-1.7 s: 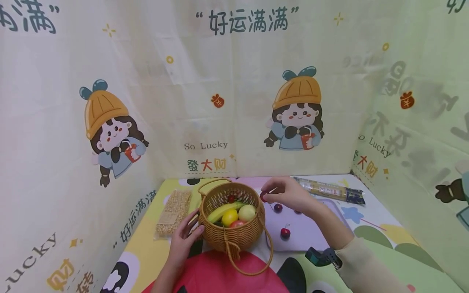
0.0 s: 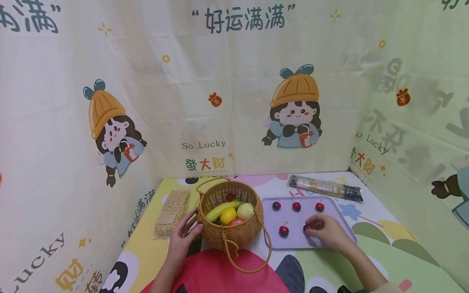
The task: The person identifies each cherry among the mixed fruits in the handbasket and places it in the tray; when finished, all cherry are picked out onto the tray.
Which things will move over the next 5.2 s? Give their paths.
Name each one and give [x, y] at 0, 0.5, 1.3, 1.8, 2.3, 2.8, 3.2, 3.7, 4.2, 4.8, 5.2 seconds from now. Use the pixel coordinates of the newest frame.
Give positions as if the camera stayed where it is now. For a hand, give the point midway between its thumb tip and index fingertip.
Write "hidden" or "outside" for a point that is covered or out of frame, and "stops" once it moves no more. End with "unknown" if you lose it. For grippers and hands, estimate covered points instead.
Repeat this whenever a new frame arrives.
right hand: [308, 232] [306, 227] [259, 202] [237, 195] [221, 202] [224, 206] [223, 209] [221, 208] [221, 202] [222, 207] [226, 207]

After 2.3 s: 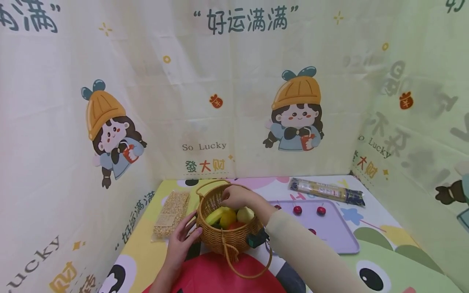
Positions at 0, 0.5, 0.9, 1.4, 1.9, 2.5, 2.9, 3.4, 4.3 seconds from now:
right hand: [221, 205] [224, 209] [223, 212] [221, 211] [222, 205] [222, 210] [226, 210] [229, 213] [244, 213]

